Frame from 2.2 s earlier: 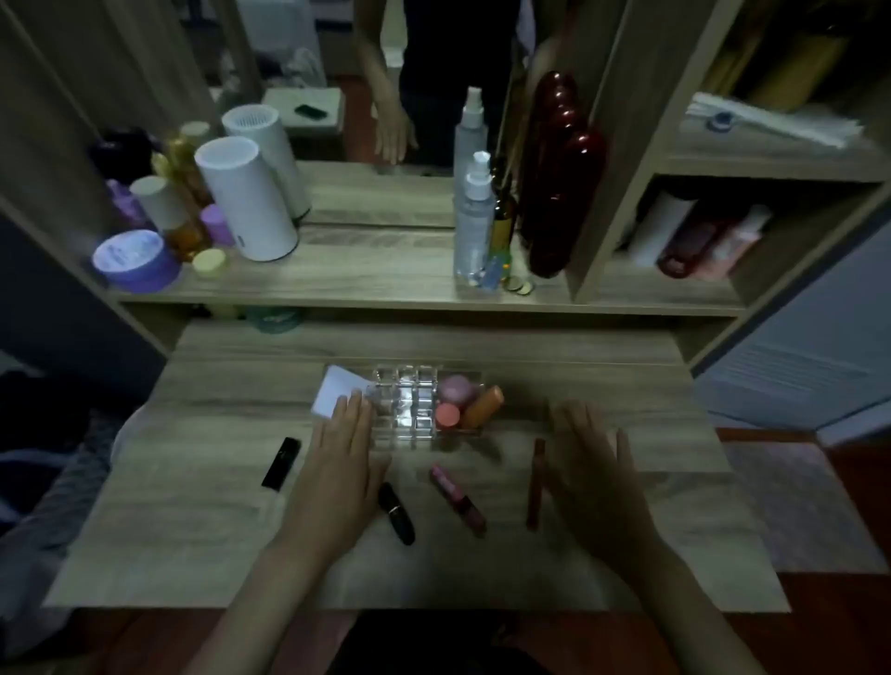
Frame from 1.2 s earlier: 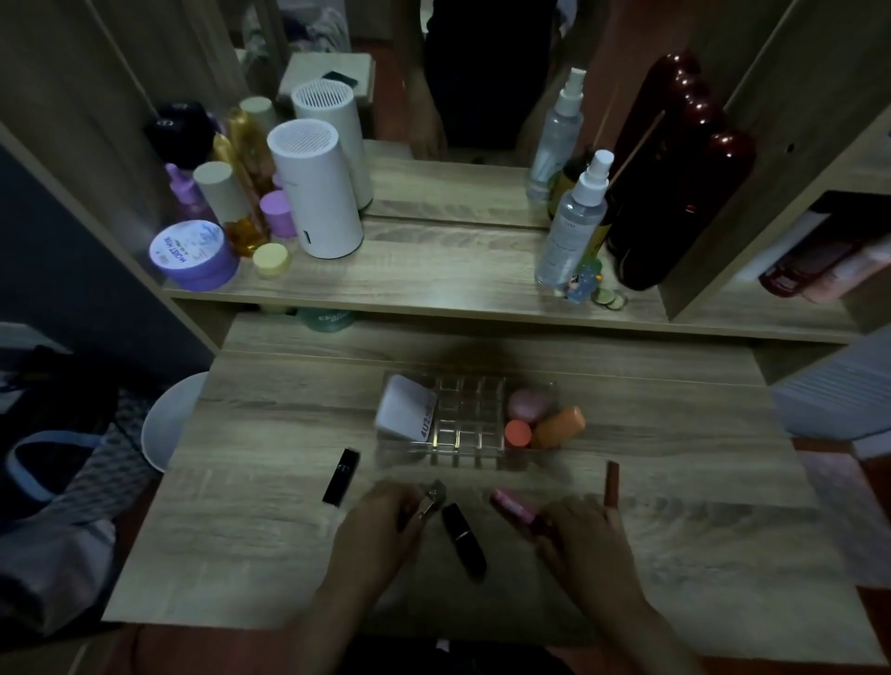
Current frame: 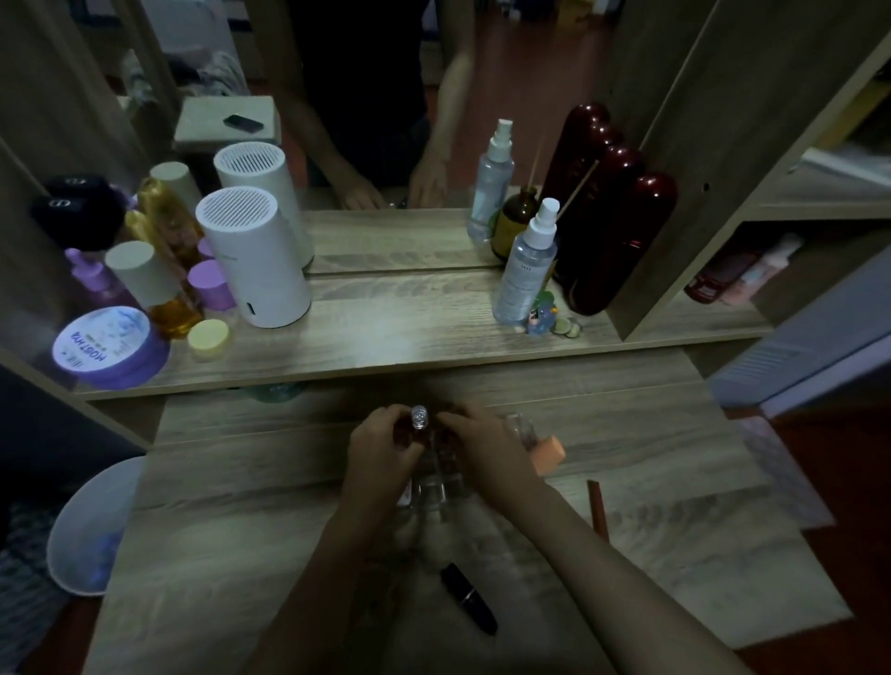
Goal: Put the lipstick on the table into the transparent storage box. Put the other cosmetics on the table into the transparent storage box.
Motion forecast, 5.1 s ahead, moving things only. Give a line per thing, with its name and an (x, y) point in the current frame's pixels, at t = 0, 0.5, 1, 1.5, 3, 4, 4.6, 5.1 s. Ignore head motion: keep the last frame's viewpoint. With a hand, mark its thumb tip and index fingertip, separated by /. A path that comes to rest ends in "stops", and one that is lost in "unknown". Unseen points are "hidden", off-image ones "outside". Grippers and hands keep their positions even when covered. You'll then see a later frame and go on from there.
slim red-brown lipstick: (599, 512) (599, 512) (599, 512) (614, 516) hidden (473, 424) stops
square black lipstick: (323, 559) (323, 559) (323, 559) (323, 559) (335, 540) (400, 465) (414, 457) (417, 456)
rounded black lipstick: (469, 598) (469, 598) (469, 598) (469, 598) (469, 598) (469, 600) (500, 552) (468, 455)
left hand: (415, 441)/(416, 414) (425, 446)/(424, 423) (428, 458)/(423, 421) (342, 499)/(319, 457) (347, 547)/(344, 530) (415, 479)/(410, 460) (428, 473)/(418, 447) (424, 475)/(425, 451)
right hand: (453, 442)/(434, 411) (528, 432)/(521, 404) (576, 548)/(606, 475) (606, 520)/(614, 474) (482, 437)/(452, 401) (463, 627)/(462, 557) (508, 560)/(499, 541) (472, 455)/(468, 444)

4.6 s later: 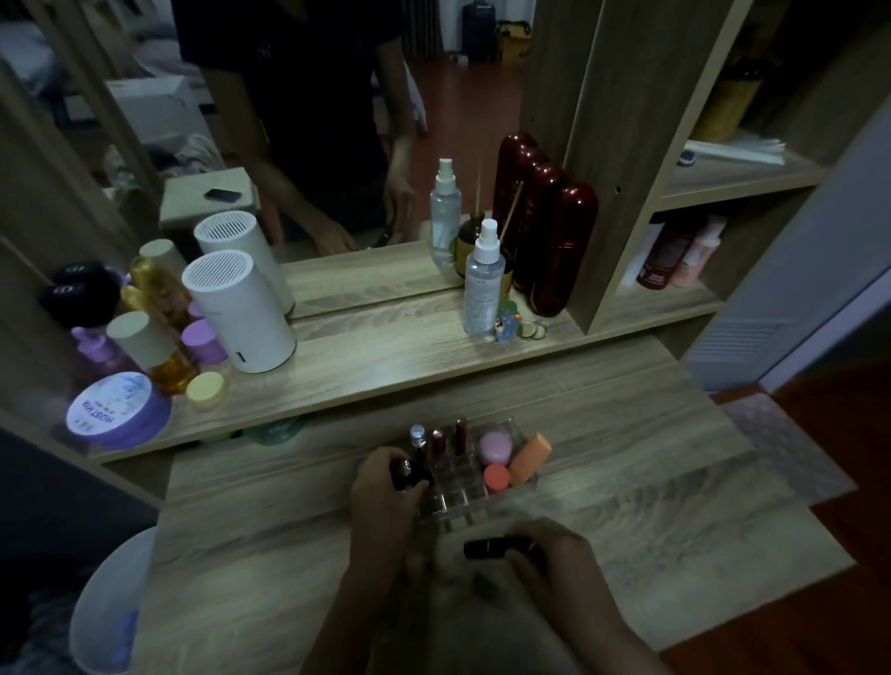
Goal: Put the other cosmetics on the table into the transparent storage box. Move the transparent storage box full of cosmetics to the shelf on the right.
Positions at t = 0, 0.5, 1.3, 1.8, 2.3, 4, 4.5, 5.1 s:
rounded black lipstick: (501, 548) (458, 462) (445, 463) hidden hidden (444, 466) stops
left hand: (425, 486)/(412, 462) (422, 489)/(419, 465) (427, 488)/(425, 467) (438, 429)/(438, 408) (440, 429)/(442, 415) (414, 442)/(412, 430) (382, 446)/(362, 423) (316, 518)/(349, 494)
right hand: (510, 554)/(498, 538) (462, 461)/(458, 452) (447, 456)/(440, 448) (469, 426)/(460, 406) (464, 419)/(453, 412) (491, 472)/(485, 447) (572, 445)/(562, 425) (595, 436)/(547, 435)

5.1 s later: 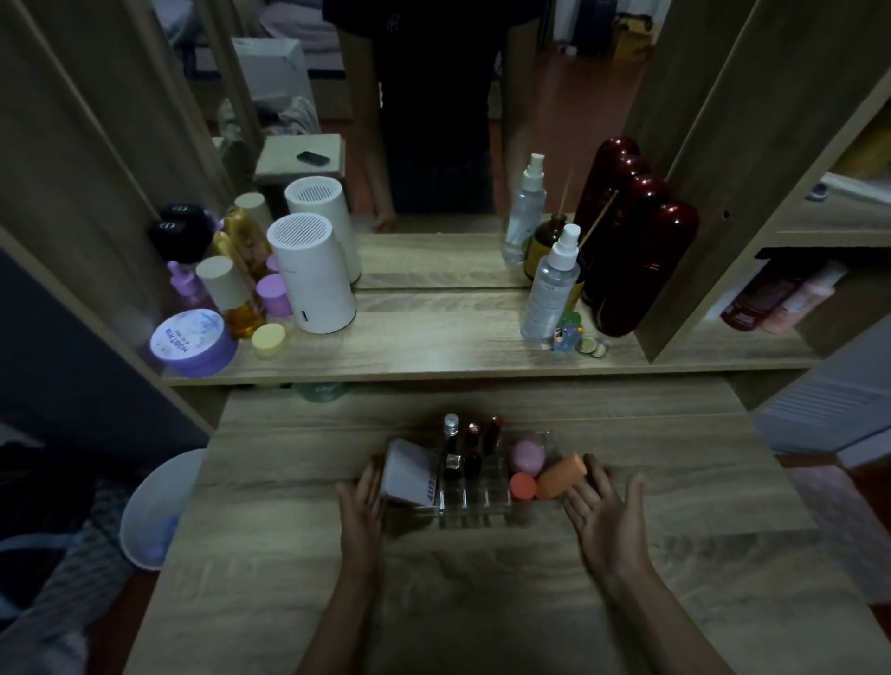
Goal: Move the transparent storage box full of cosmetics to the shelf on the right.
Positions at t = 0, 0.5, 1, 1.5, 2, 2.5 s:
left hand: (342, 479)/(377, 464) (353, 477)/(385, 457) (350, 474)/(393, 456) (426, 460)/(464, 450) (548, 449)/(585, 443) (582, 454)/(600, 448)
right hand: (636, 471)/(584, 456) (625, 463)/(578, 452) (627, 464)/(574, 456) (704, 467)/(643, 454) (856, 473)/(767, 455) (872, 464)/(792, 450)

